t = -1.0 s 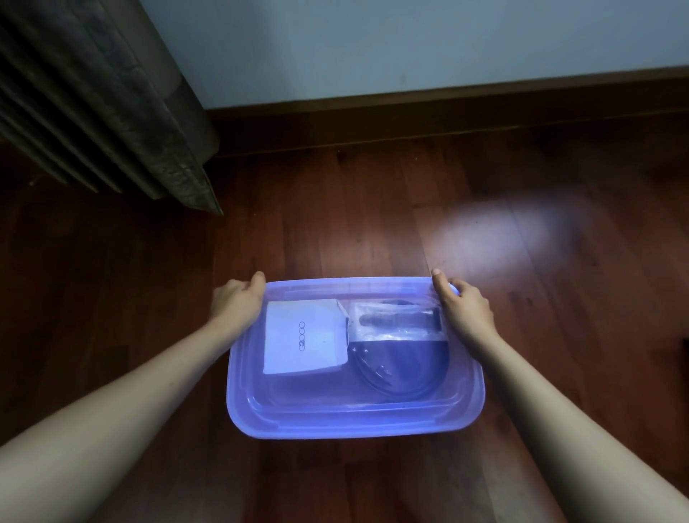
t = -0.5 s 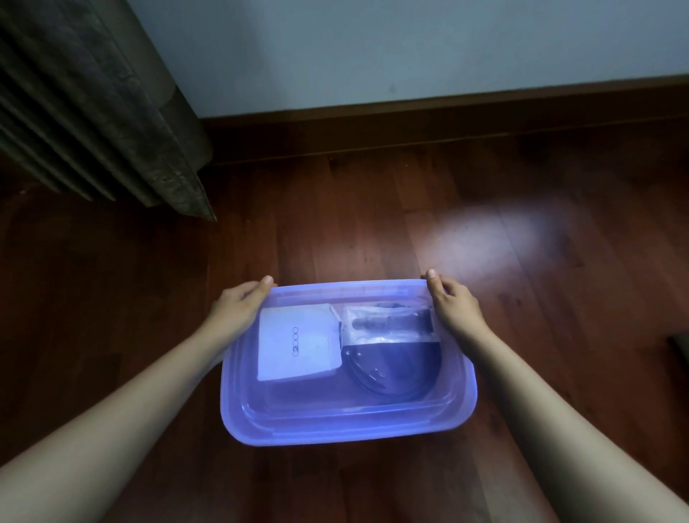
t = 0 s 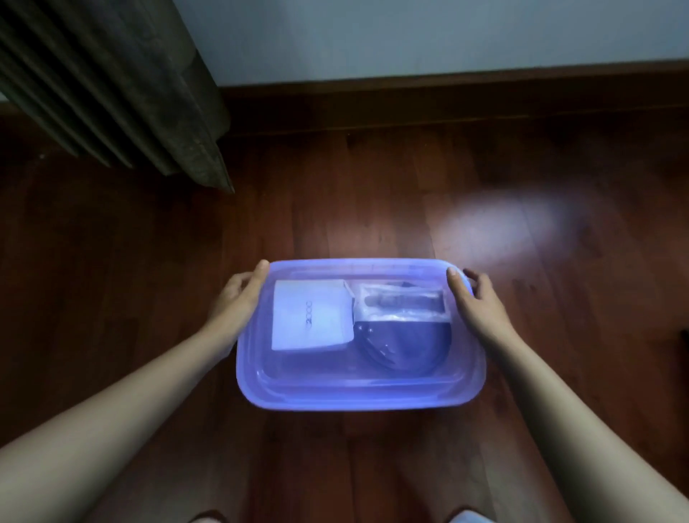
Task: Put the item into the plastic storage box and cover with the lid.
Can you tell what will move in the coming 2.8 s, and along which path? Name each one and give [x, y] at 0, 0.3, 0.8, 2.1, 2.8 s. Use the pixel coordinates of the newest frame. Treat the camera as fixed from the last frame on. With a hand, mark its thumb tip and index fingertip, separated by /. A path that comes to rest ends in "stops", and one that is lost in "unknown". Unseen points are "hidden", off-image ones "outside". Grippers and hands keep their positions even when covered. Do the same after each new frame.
translucent purple plastic storage box with lid: [361, 334] [354, 330] [162, 250] outside outside
left hand: [269, 265]/[266, 278] [268, 324]/[262, 335] outside/[31, 296] outside outside
right hand: [447, 278]/[456, 276] [441, 317]/[458, 306] [249, 213]/[281, 198] [47, 176]/[84, 183] [16, 173]/[83, 191]

